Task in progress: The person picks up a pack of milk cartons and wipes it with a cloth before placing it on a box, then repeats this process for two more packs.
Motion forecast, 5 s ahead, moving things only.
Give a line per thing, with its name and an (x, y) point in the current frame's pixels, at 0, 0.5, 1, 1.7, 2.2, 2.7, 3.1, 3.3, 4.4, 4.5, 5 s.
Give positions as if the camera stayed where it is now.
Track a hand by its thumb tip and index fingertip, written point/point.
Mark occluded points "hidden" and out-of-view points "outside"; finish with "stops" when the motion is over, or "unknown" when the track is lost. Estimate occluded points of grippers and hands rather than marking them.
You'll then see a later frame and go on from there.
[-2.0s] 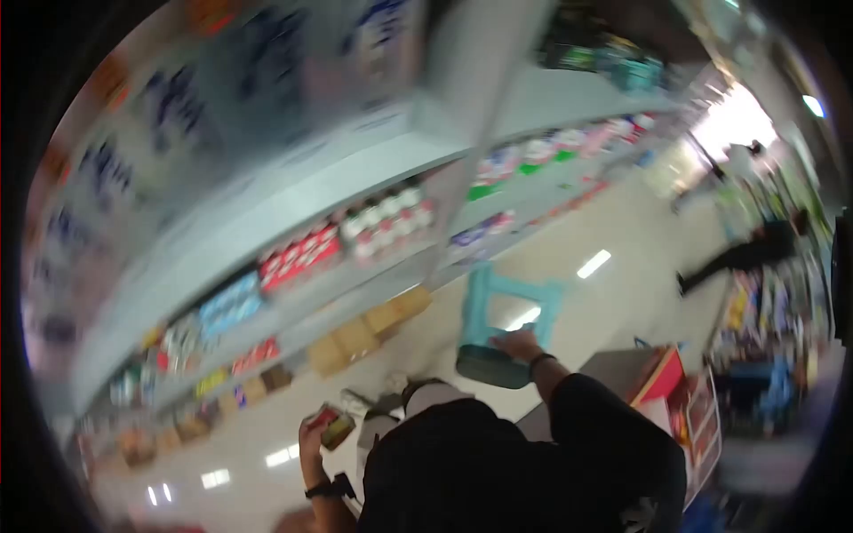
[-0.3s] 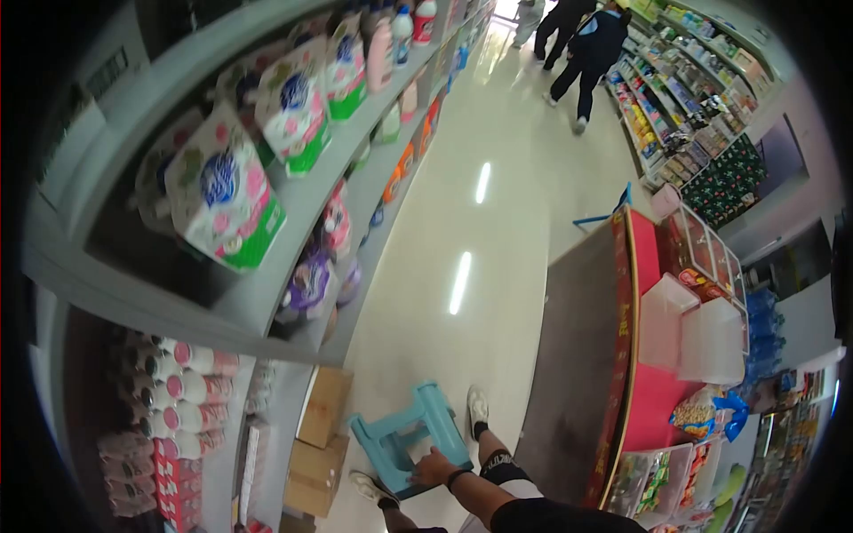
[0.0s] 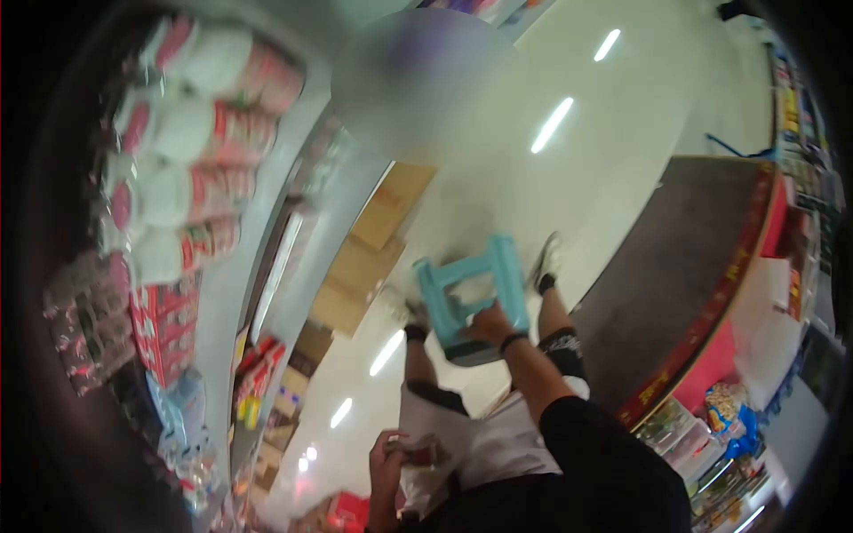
striped red, green and orange cloth: (417, 453) (402, 417) (420, 363) (423, 375) (451, 423) (367, 366) (553, 274) (511, 286) (353, 324) (346, 323) (314, 275)
pink and white milk carton pack: hidden (289, 246) (289, 246) (289, 246) (289, 246) (289, 246) (289, 246) (289, 246) (289, 246) (289, 246) (300, 266)
left hand: (399, 451)/(402, 434) (384, 422)/(386, 403) (403, 369)/(403, 350) (418, 377)/(404, 364) (440, 428)/(423, 431) (321, 403)/(306, 395) (305, 329)/(302, 321) (310, 334)/(308, 326) (293, 307)/(268, 302) (296, 306)/(269, 299) (306, 301)/(291, 293)
right hand: (461, 334)/(478, 328) (466, 342)/(471, 330) (459, 315)/(460, 306) (490, 297)/(491, 286) (494, 428)/(437, 396) (374, 364)/(353, 348) (570, 280)/(561, 253) (626, 255)/(613, 206) (342, 328)/(330, 303) (341, 329)/(339, 308) (308, 265)/(304, 258)

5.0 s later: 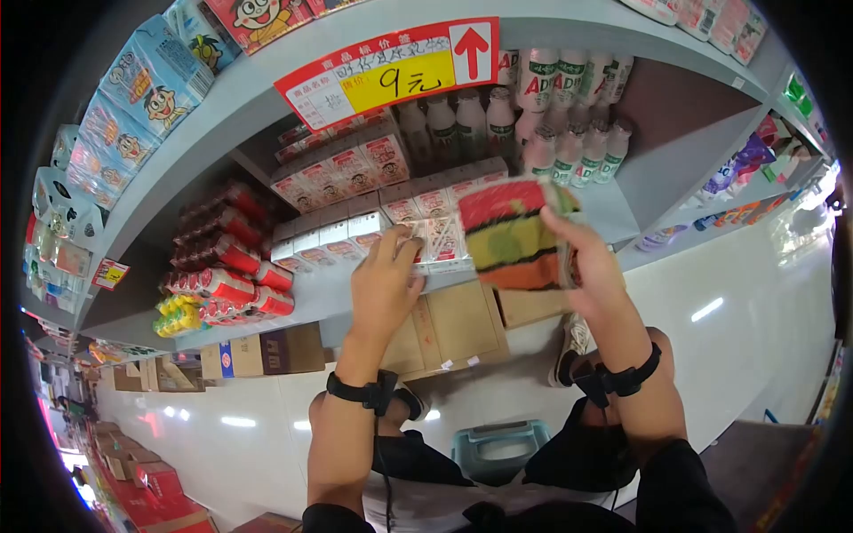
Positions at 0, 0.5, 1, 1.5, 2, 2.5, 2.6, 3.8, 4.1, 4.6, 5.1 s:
striped red, green and orange cloth: (517, 236) (575, 212) (506, 229) (486, 256) (490, 237) (461, 316) (477, 316) (554, 334) (595, 253) (576, 257) (560, 266)
pink and white milk carton pack: (437, 240) (456, 249) (452, 261) (460, 271) (449, 269) (464, 262) (462, 268) (452, 301) (468, 321) (449, 341) (450, 340)
left hand: (416, 275)/(416, 242) (424, 283)/(413, 259) (429, 276)/(424, 248) (465, 340)/(423, 251) (448, 322)/(409, 250) (445, 328)/(400, 248) (441, 331)/(404, 253) (403, 332)/(423, 319) (424, 357)/(418, 304) (425, 365)/(425, 326) (346, 287)/(319, 236)
right hand: (546, 208)/(522, 207) (603, 194)/(582, 185) (500, 248)/(496, 244) (485, 285)/(485, 248) (481, 262)/(488, 225) (472, 329)/(461, 298) (489, 307)/(479, 285) (564, 314)/(539, 295) (621, 227)/(598, 213) (601, 232)/(578, 220) (582, 238)/(565, 225)

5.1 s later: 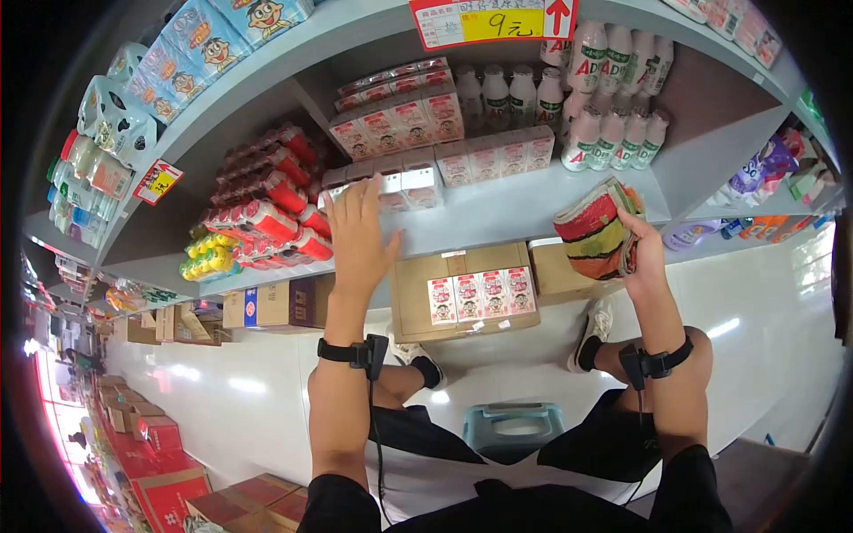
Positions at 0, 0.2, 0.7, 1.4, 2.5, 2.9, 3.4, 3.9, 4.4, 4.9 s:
striped red, green and orange cloth: (600, 232) (598, 229) (597, 229) (612, 210) (625, 198) (522, 247) (602, 215) (586, 183) (504, 301) (546, 295)
pink and white milk carton pack: (494, 157) (494, 157) (494, 157) (494, 157) (515, 218) (529, 217) (475, 195) (519, 227) (471, 222) (511, 250)
white milk carton pack with red logos: (393, 191) (394, 223) (391, 205) (379, 199) (391, 205) stops
left hand: (394, 231)/(377, 176) (382, 248)/(381, 205) (381, 216)/(373, 187) (434, 199)/(445, 159) (499, 209)/(499, 215) (464, 220)/(483, 237) (402, 221)/(438, 203) (443, 214)/(479, 214) (419, 220)/(461, 205) (442, 234)/(469, 234)
right hand: (622, 207)/(606, 195) (621, 207)/(605, 199) (621, 207)/(603, 198) (640, 188)/(617, 180) (648, 189)/(631, 178) (511, 276)/(513, 231) (632, 189)/(602, 179) (622, 203)/(577, 179) (515, 262)/(481, 256) (601, 221)/(541, 216)

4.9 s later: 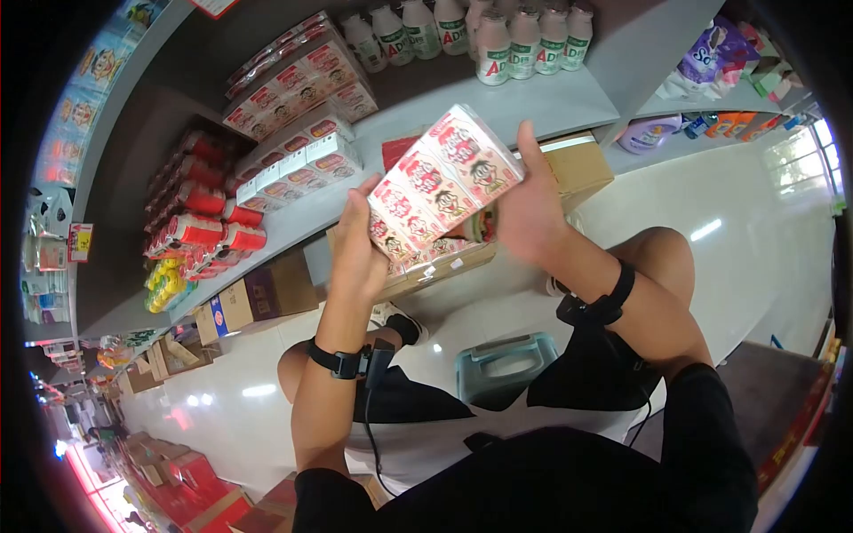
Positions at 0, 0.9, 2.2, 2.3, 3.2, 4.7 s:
striped red, green and orange cloth: (473, 224) (524, 127) (521, 140) (522, 140) (521, 142) (511, 144)
pink and white milk carton pack: (440, 184) (422, 231) (426, 236) (426, 238) (431, 237) (415, 245)
left hand: (347, 188)/(383, 178) (402, 244)/(380, 217) (414, 271)/(411, 205) (412, 274)/(411, 210) (416, 275)/(413, 213) (345, 207)/(321, 162)
right hand: (520, 125)/(446, 136) (537, 107)/(535, 95) (529, 124)/(525, 112) (530, 122)/(527, 112) (528, 126)/(524, 114) (517, 128)/(512, 115)

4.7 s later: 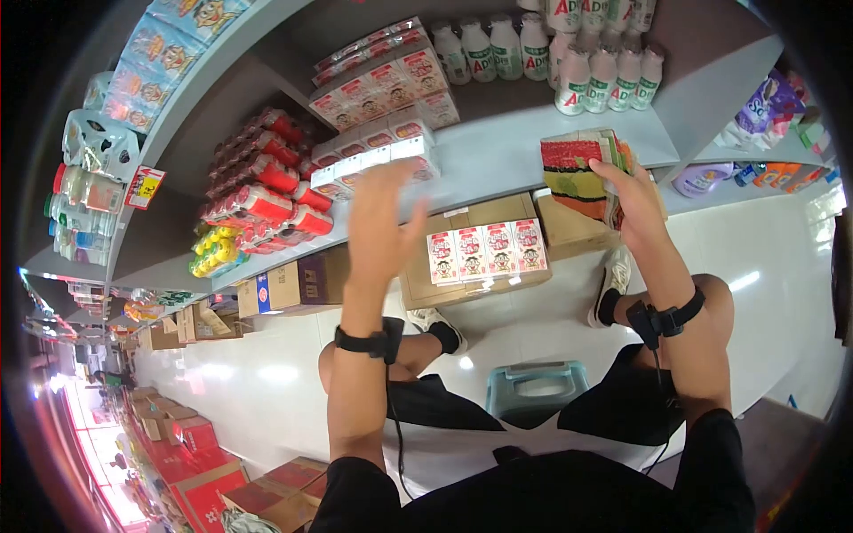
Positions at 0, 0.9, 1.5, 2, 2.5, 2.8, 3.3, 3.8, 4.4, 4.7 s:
striped red, green and orange cloth: (586, 175) (556, 180) (571, 224) (546, 213) (592, 138) (580, 139) (537, 134) (507, 134) (593, 191) (599, 196)
white milk carton pack with red logos: (373, 168) (470, 212) (492, 207) (465, 181) (455, 185) (463, 182) (520, 168) (489, 147) (541, 156) (542, 158)
left hand: (427, 207)/(413, 162) (448, 206)/(457, 197) (379, 200)/(467, 178) (392, 211)/(441, 163) (396, 247)/(435, 171) (406, 243)/(443, 176) (542, 221)/(478, 142) (408, 148)/(439, 118) (439, 155)/(425, 137) (397, 155)/(462, 138)
right hand: (594, 161)/(589, 148) (575, 151)/(556, 142) (570, 152)/(548, 159) (554, 171)/(538, 169) (629, 121)/(606, 110) (612, 121)/(588, 109) (536, 143)/(524, 141) (476, 175)/(498, 137) (604, 137)/(594, 117) (621, 125)/(585, 113)

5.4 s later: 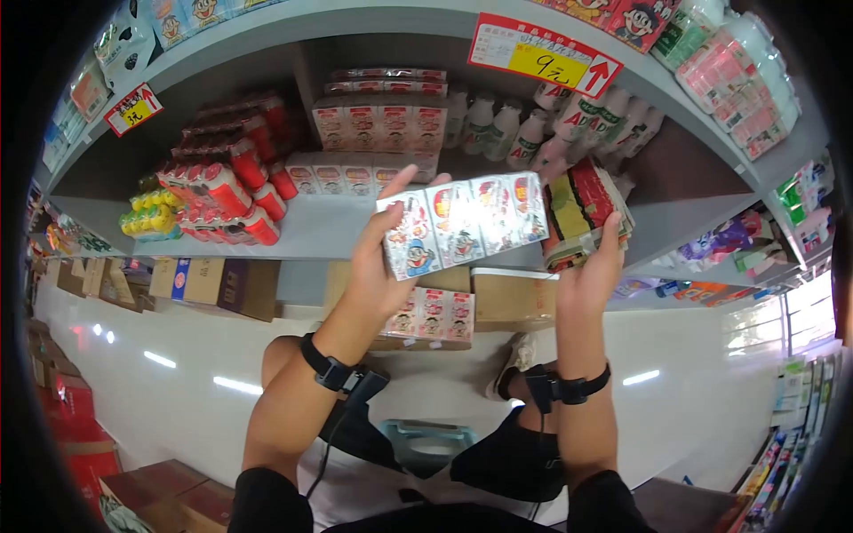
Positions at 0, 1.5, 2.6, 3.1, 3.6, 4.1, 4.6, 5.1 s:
striped red, green and orange cloth: (584, 213) (570, 259) (542, 208) (486, 261) (526, 245) (503, 240) (500, 240) (498, 220)
white milk carton pack with red logos: (462, 224) (513, 240) (469, 207) (357, 306) (350, 309) (347, 306) (367, 290) (459, 279)
left hand: (399, 203)/(418, 168) (424, 209)/(432, 197) (417, 190)/(450, 188) (426, 210)/(445, 233) (410, 218)/(411, 256) (412, 206)/(407, 253) (429, 209)/(432, 255) (379, 211)/(417, 233)
right hand: (618, 212)/(605, 200) (573, 223)/(572, 200) (543, 223)/(519, 194) (522, 237)/(499, 212) (559, 224)/(537, 212) (533, 219)/(507, 205) (528, 217)/(502, 207) (535, 240)/(503, 228)

